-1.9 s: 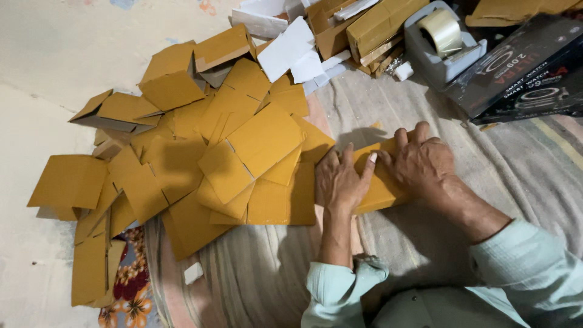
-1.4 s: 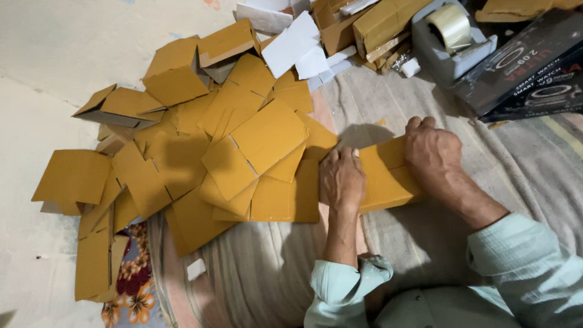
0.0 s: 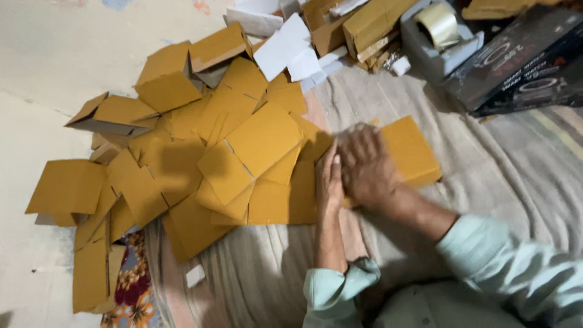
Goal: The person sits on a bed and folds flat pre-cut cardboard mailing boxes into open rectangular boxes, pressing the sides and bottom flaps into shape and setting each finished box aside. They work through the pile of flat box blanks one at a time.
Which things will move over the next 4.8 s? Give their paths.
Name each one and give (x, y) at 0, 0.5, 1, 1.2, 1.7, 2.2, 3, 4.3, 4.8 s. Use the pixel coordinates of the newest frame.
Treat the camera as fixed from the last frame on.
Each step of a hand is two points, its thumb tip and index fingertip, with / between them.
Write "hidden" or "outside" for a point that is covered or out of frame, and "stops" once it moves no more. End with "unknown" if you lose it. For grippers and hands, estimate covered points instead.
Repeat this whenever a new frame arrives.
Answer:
left hand: (338, 154)/(337, 137) (366, 152)/(347, 135) (354, 150)/(350, 143) (347, 144)/(344, 151) (359, 141)/(355, 140) (354, 157)/(339, 137) (352, 147)/(339, 135) (351, 148)/(347, 145) (344, 149)/(339, 149)
right hand: (345, 178)/(349, 143) (381, 148)/(391, 116) (362, 148)/(365, 139) (372, 138)/(379, 137) (370, 145)/(372, 135) (369, 146)/(371, 116) (366, 142)/(370, 116) (371, 138)/(382, 133) (375, 141)/(377, 133)

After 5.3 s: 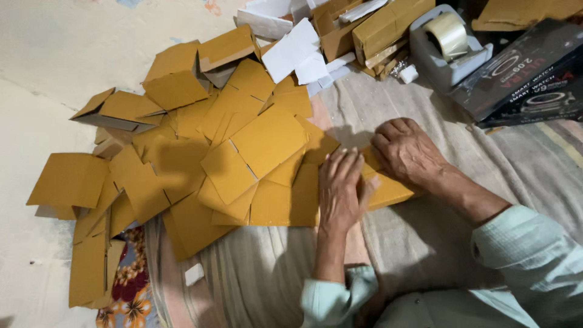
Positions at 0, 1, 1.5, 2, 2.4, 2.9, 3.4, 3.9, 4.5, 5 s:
yellow-brown folded cardboard box: (378, 171) (380, 167) (380, 165) (384, 163) (381, 169) (380, 160) (381, 161) (383, 160) (382, 161) (381, 166)
left hand: (377, 181)/(360, 153) (375, 206)/(350, 164) (374, 207)/(350, 164) (365, 158)/(355, 139) (359, 141)/(338, 142) (378, 182)/(351, 148) (373, 192)/(357, 154) (372, 187)/(359, 157) (361, 159)/(350, 151) (359, 138)/(352, 142)
right hand: (375, 155)/(378, 142) (388, 195)/(384, 148) (379, 204)/(371, 153) (363, 149)/(363, 133) (382, 132)/(405, 126) (392, 197)/(388, 136) (388, 179)/(376, 144) (394, 178)/(383, 147) (375, 159)/(376, 148) (380, 138)/(392, 132)

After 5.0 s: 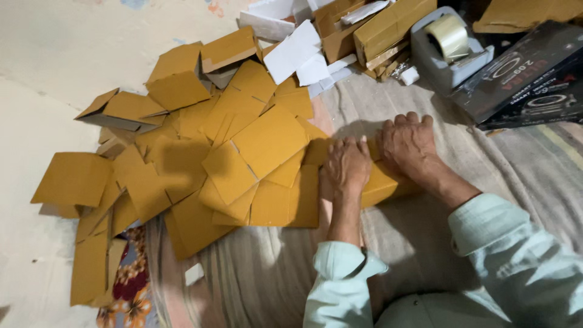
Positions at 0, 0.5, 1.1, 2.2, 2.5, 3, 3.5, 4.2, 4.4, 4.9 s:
left hand: (361, 139)/(354, 144) (359, 142)/(353, 148) (359, 145)/(354, 147) (357, 149)/(352, 149) (351, 147)/(346, 150) (354, 148)/(348, 150) stops
right hand: (381, 139)/(393, 134) (373, 144)/(385, 138) (372, 151)/(382, 142) (381, 144)/(382, 135) (384, 143)/(392, 134) (381, 142)/(389, 137) (373, 154)/(380, 141) (379, 145)/(387, 136) (368, 156)/(374, 143) (381, 146)/(385, 137)

